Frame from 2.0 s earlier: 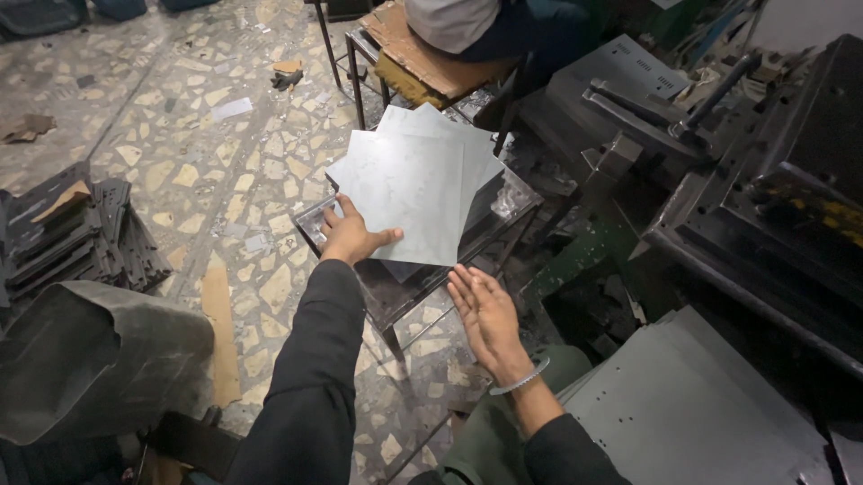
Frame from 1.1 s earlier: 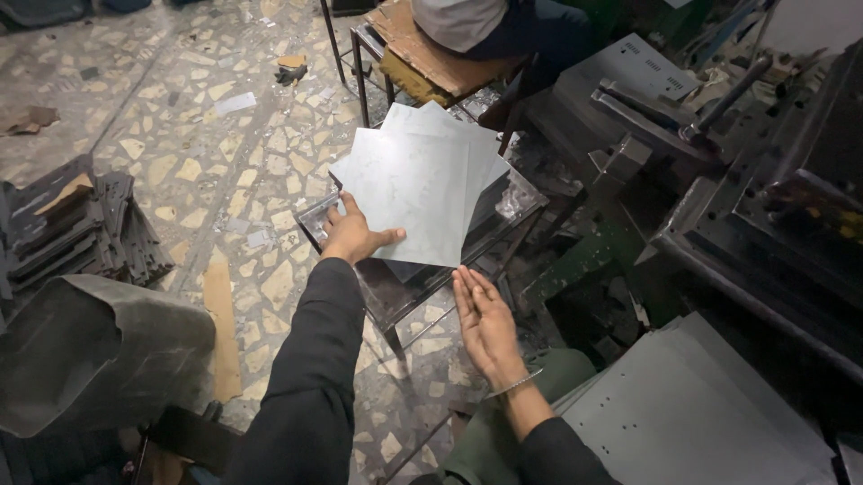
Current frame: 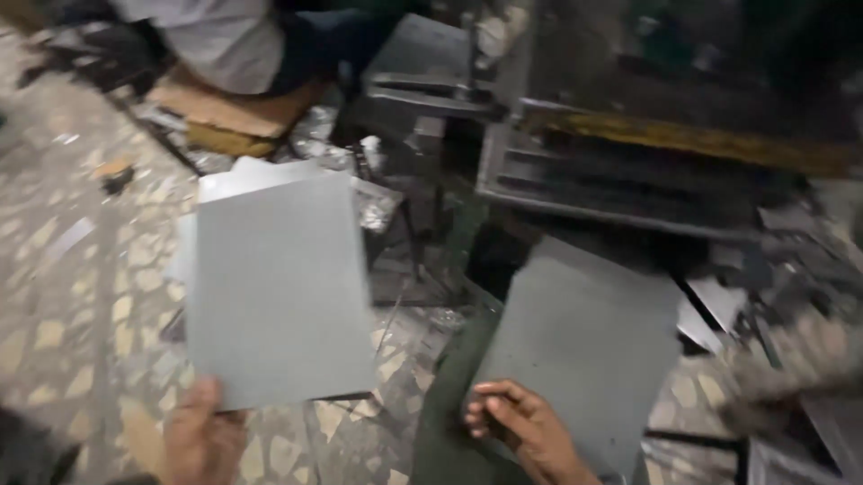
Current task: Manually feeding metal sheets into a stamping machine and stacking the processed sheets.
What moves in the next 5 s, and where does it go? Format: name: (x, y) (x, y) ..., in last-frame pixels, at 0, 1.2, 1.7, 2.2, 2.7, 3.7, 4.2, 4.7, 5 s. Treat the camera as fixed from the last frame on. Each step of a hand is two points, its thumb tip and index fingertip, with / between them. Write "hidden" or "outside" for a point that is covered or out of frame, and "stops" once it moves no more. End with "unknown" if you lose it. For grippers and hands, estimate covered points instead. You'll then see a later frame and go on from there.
grey metal sheet: (279, 294) (620, 194) (637, 206) (636, 205) (637, 209) (612, 382) (610, 399) stops
grey metal sheet: (263, 176) (263, 176) (263, 176) (263, 176) (263, 176) (263, 176) (259, 220) (258, 241) (510, 281)
left hand: (210, 394)/(219, 388) (531, 194)/(508, 204) (552, 201)/(526, 210) (554, 202)/(533, 208) (556, 199)/(532, 207) (488, 430)/(474, 432) unknown
right hand: (494, 401)/(477, 391) (625, 213)/(623, 221) (648, 220)/(647, 224) (651, 217)/(646, 226) (652, 217)/(647, 222) (593, 484)/outside (619, 471)/(594, 484) (592, 455)/(571, 471) (554, 443)/(545, 405)

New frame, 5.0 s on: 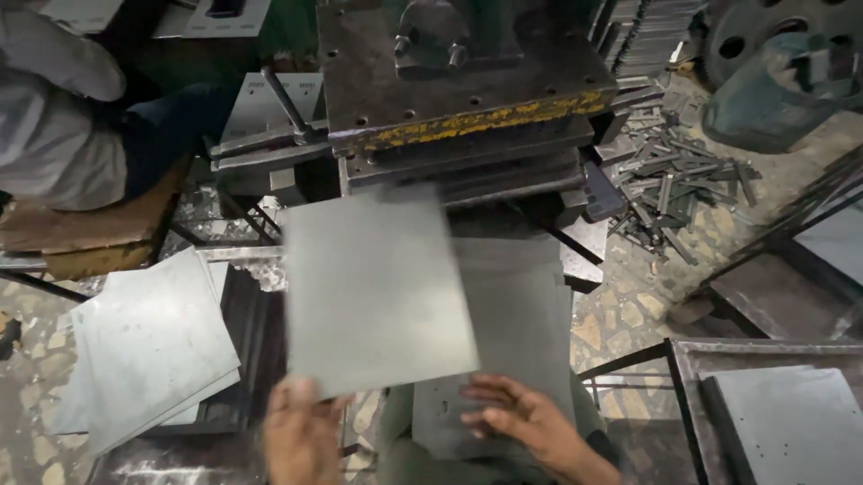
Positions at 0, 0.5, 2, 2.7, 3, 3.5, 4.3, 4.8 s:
grey metal sheet: (378, 292) (448, 195) (467, 189) (500, 323) (486, 353) stops
grey metal sheet: (156, 344) (156, 344) (156, 344) (156, 344) (156, 344) (156, 344) (142, 351) (102, 369)
left hand: (298, 389)/(304, 377) (391, 233)/(386, 236) (408, 205)/(412, 210) (448, 424)/(452, 421) (390, 390)/(379, 397) (102, 484)/outside (99, 445)/(112, 447) (6, 464)/(18, 464)
right hand: (489, 412)/(476, 381) (483, 214)/(480, 227) (502, 186)/(505, 191) (558, 410)/(545, 416) (551, 431)/(540, 464) (565, 405)/(552, 424) (571, 372)/(564, 388) (556, 392)/(544, 411)

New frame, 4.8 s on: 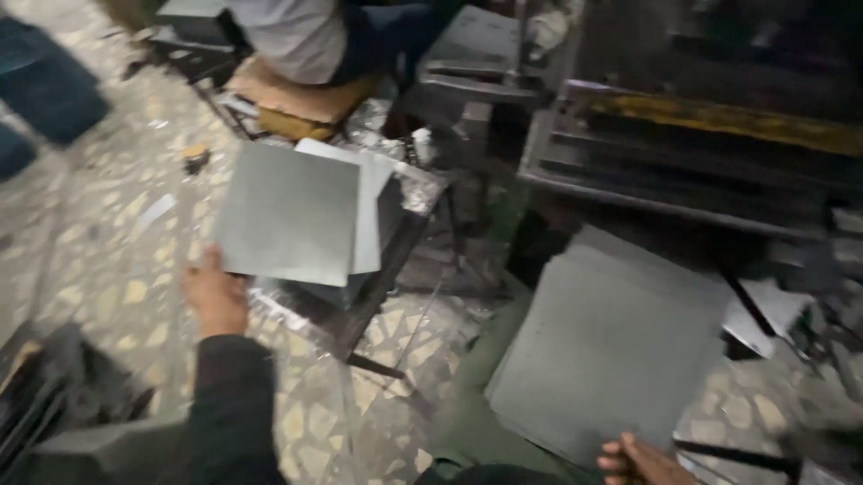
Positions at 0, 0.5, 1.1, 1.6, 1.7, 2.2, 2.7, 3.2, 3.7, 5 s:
grey metal sheet: (289, 214) (551, 262) (653, 184) (665, 187) (665, 189) (678, 188) (675, 194) (682, 201) (631, 371) (635, 390)
grey metal sheet: (369, 202) (369, 202) (369, 202) (369, 202) (369, 202) (369, 202) (369, 202) (369, 202) (369, 202) (370, 242)
left hand: (203, 252)/(207, 256) (451, 295)/(454, 271) (572, 185)/(575, 190) (589, 184)/(587, 191) (592, 183)/(590, 193) (602, 182)/(603, 204) (600, 184)/(602, 205) (603, 199)/(579, 200) (526, 411)/(494, 408) (302, 298)/(313, 287)
right hand: (634, 439)/(610, 449) (574, 405)/(561, 380) (678, 203)/(677, 213) (691, 204)/(696, 209) (693, 204)/(697, 210) (701, 202)/(707, 207) (701, 205)/(702, 209) (710, 218)/(703, 230) outside (634, 442)/(611, 442)

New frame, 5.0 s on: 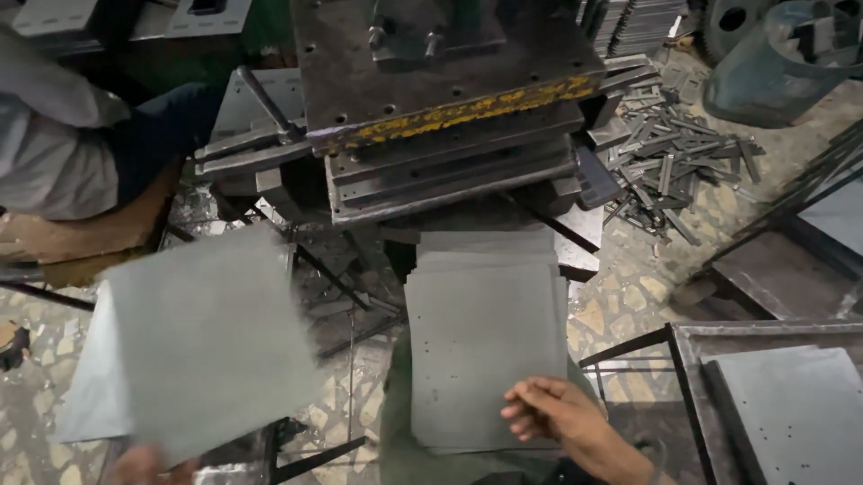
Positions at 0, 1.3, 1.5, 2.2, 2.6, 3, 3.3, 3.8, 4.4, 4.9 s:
grey metal sheet: (209, 344) (451, 172) (457, 172) (458, 171) (458, 175) (466, 197) (497, 320) (475, 326) stops
grey metal sheet: (92, 377) (92, 377) (92, 377) (92, 377) (92, 377) (92, 377) (92, 377) (120, 357) (125, 352) (104, 357)
left hand: (167, 439)/(181, 418) (390, 194)/(397, 205) (395, 194)/(401, 208) (396, 193)/(402, 212) (393, 194)/(402, 203) (417, 262)/(417, 268) (441, 421)/(429, 416) (173, 307)/(148, 313) (127, 360)/(66, 380) (227, 344)/(173, 341)
right hand: (519, 390)/(505, 400) (481, 176)/(484, 180) (485, 176)/(490, 177) (487, 174)/(491, 177) (486, 172)/(487, 178) (506, 256)/(495, 230) (543, 411)/(531, 423) (535, 396)/(528, 415) (527, 384)/(522, 402) (529, 388)/(523, 402)

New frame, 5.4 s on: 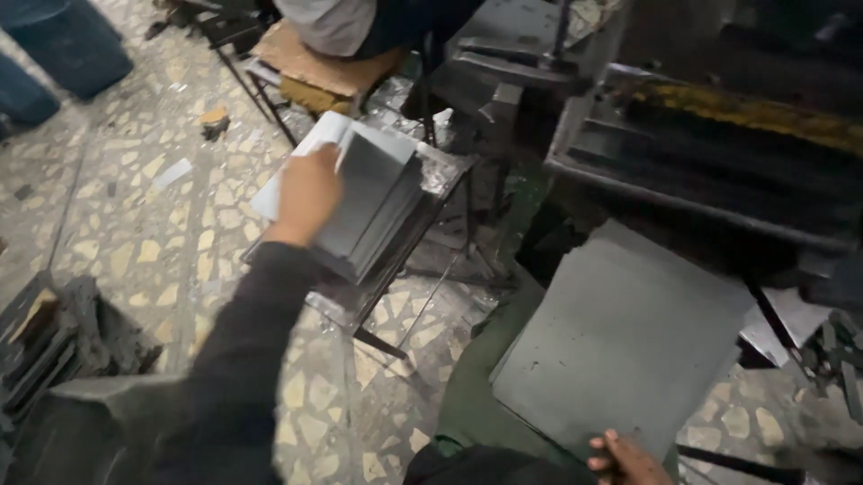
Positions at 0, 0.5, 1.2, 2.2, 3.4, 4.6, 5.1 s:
grey metal sheet: (345, 186) (621, 274) (695, 185) (713, 190) (718, 243) (630, 344) (630, 344)
grey metal sheet: hidden (382, 184) (382, 184) (382, 184) (382, 184) (350, 185) (342, 183)
left hand: (333, 161)/(331, 160) (509, 281)/(522, 277) (604, 179)/(604, 189) (631, 185)/(617, 188) (621, 282)/(623, 270) (385, 230)/(359, 202) (254, 145)/(215, 122)
right hand: (616, 439)/(594, 446) (598, 403)/(587, 378) (697, 203)/(689, 210) (731, 207)/(724, 215) (725, 306)/(689, 325) (639, 439)/(611, 449) (649, 422)/(622, 432)

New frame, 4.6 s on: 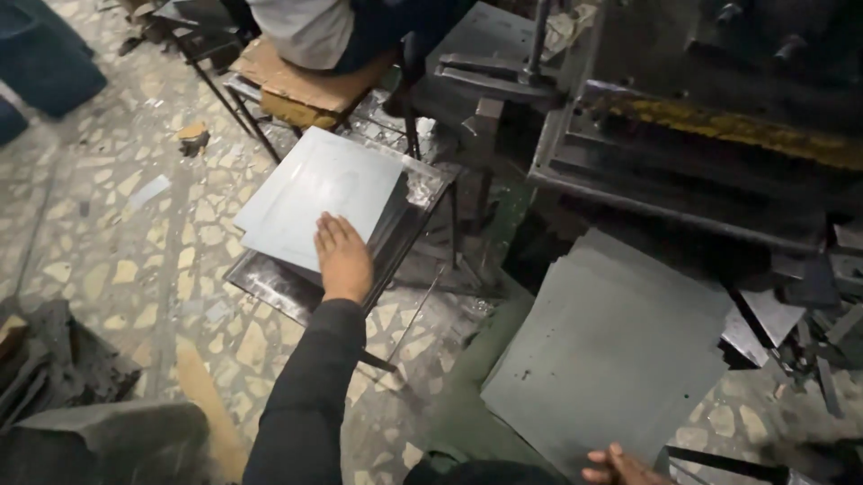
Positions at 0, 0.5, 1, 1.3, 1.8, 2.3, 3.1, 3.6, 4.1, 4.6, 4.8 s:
grey metal sheet: (324, 199) (315, 197) (314, 203) (330, 200) (321, 204) (284, 180) (330, 219) stops
left hand: (362, 244)/(336, 216) (225, 160)/(184, 136) (379, 260)/(368, 220) (290, 166)/(242, 159) (414, 252)/(369, 213) (219, 171)/(192, 164) (361, 245)/(330, 222) (412, 271)/(399, 255) (405, 267)/(397, 257) (407, 264)/(395, 239) (411, 264)/(401, 229)
right hand: (620, 447)/(594, 458) (629, 429)/(603, 441) (620, 432)/(600, 443) (627, 432)/(605, 444) (628, 440)/(604, 448) (623, 436)/(605, 443) (586, 425)/(565, 436) (580, 432)/(559, 442) (579, 438)/(559, 448) stops

